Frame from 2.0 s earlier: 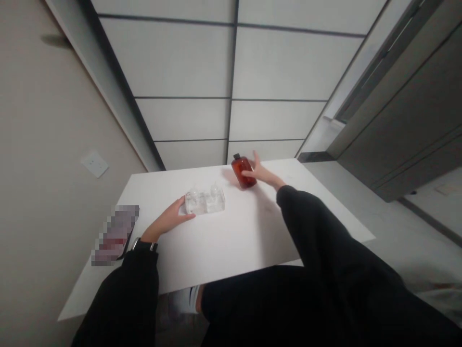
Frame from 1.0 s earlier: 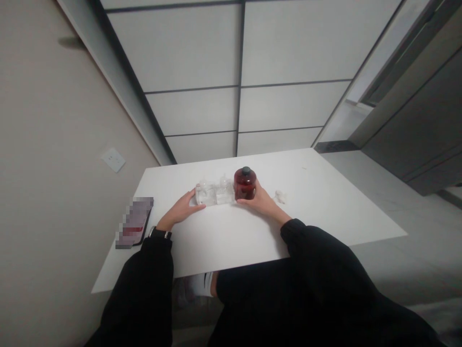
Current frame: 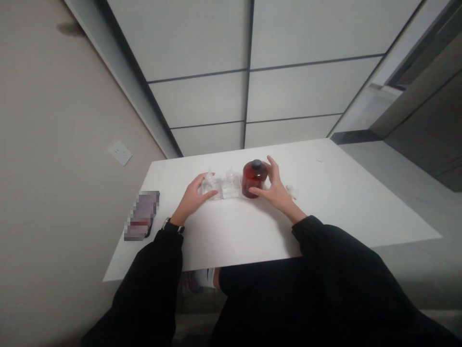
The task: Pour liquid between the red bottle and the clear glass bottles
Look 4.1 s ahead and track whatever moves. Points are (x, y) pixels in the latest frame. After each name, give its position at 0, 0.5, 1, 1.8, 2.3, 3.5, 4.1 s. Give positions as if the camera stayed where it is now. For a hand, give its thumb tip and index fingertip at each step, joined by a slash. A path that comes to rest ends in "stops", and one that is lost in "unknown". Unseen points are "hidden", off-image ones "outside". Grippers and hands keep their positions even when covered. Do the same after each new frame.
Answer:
square clear glass bottle: (212, 188) (211, 200) (223, 223) (226, 219) stops
white spray pump top: (209, 177) (209, 190) (223, 208) (218, 201) (219, 201) (207, 196) (201, 183)
left hand: (217, 190)/(213, 174) (218, 206)/(214, 191) (228, 220)/(223, 198) (222, 206)/(209, 182) (224, 208)/(214, 184) (213, 203)/(201, 184) (203, 182)/(200, 176)
right hand: (247, 190)/(266, 156) (253, 187)/(278, 156) (216, 250)/(223, 195) (220, 234)/(222, 205) stops

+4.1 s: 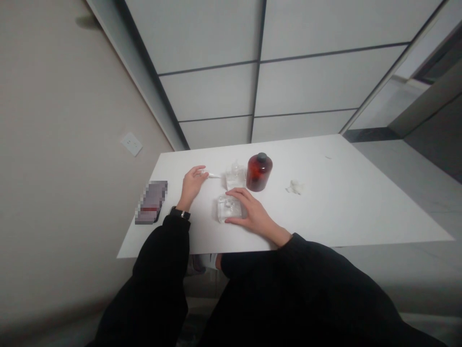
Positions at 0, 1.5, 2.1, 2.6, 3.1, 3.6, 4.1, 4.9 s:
square clear glass bottle: (229, 208) (228, 207) (220, 206) (216, 206) stops
square clear glass bottle: (236, 177) (236, 177) (236, 177) (236, 177) (236, 177) (236, 177) (238, 186) (244, 206)
white spray pump top: (235, 167) (235, 167) (235, 167) (235, 167) (235, 167) (235, 167) (236, 174) (239, 184)
left hand: (209, 172)/(206, 167) (210, 176)/(202, 162) (209, 175)/(205, 164) (209, 174)/(205, 164) (209, 174)/(205, 164) (214, 163)/(216, 153) (239, 181)/(244, 176) (247, 192)/(248, 182)
right hand: (224, 220)/(224, 194) (250, 208)/(244, 214) (245, 212)/(231, 216) (246, 211)/(231, 210) (251, 194)/(245, 191) (251, 188)/(246, 191) (263, 189)/(255, 193) (238, 215)/(239, 184)

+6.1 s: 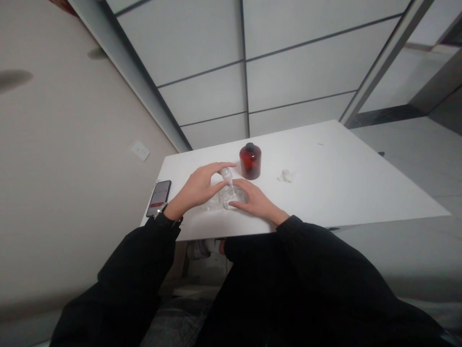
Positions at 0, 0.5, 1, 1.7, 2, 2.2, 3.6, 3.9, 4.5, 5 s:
small black bottle cap: (250, 147) (250, 147) (250, 147) (250, 147) (250, 147) (250, 147) (252, 147) (255, 144) (264, 142) (260, 144)
white spray pump top: (227, 174) (226, 173) (224, 174) (218, 166) (204, 164) (206, 168) (211, 174) stops
left hand: (229, 180)/(236, 166) (229, 180)/(235, 167) (228, 179)/(236, 167) (225, 173)/(225, 163) (209, 167)/(205, 162) (211, 170)/(207, 167) (213, 176)/(214, 171) (213, 175)/(213, 170) (226, 208)/(225, 183) (230, 203)/(231, 183)
right hand: (226, 205)/(226, 186) (227, 205)/(225, 186) (227, 205)/(225, 186) (227, 204)/(225, 186) (227, 204)/(224, 187) (227, 204)/(224, 187) (245, 171)/(264, 150) (246, 168)/(260, 153) (248, 168)/(260, 156) (246, 169)/(258, 158)

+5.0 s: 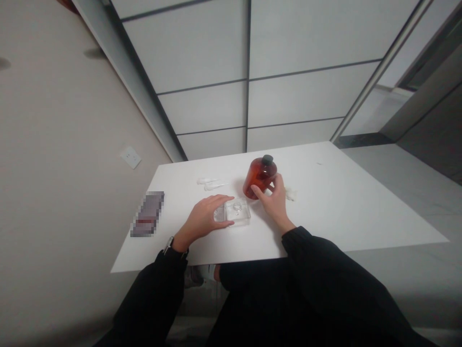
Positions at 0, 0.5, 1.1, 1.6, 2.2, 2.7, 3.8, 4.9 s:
red bottle: (259, 178) (258, 178) (249, 184) (246, 191) (245, 193) (245, 194) (255, 195) (254, 197)
small black bottle cap: (268, 160) (266, 160) (251, 172) (246, 178) (245, 181) (244, 183) (254, 183) (251, 182)
square clear glass bottle: (218, 213) (214, 205) (212, 203) (208, 200) (208, 200) (207, 200) (202, 205) (202, 205)
square clear glass bottle: (238, 212) (232, 204) (229, 200) stops
left hand: (233, 222)/(234, 200) (228, 213)/(228, 193) (226, 214)/(224, 187) (221, 210)/(220, 184) (221, 210)/(220, 184) (224, 210)/(220, 181) (253, 187)/(261, 177) (261, 182)/(255, 184)
right hand: (252, 185)/(264, 174) (251, 186)/(263, 174) (242, 196)/(252, 176) (238, 204)/(246, 182) (237, 208)/(246, 183) (236, 209)/(246, 184) (245, 209)/(248, 186) (243, 211)/(245, 188)

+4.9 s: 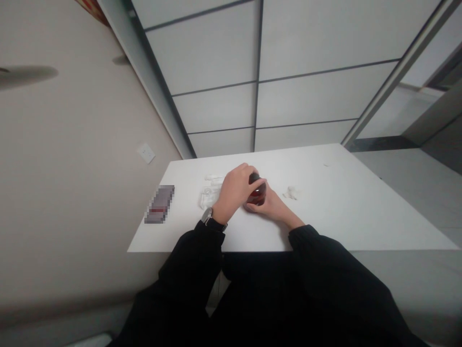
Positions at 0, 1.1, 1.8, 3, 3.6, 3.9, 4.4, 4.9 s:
red bottle: (257, 193) (256, 190) (247, 208) (238, 214) stops
left hand: (263, 178)/(257, 180) (254, 183)/(254, 178) (211, 199)/(208, 178) (211, 219)/(211, 186) (215, 217)/(218, 184) (213, 214)/(219, 183) stops
right hand: (245, 206)/(249, 184) (251, 205)/(251, 182) (244, 232)/(241, 199) (233, 239)/(228, 205) (234, 240)/(229, 203) stops

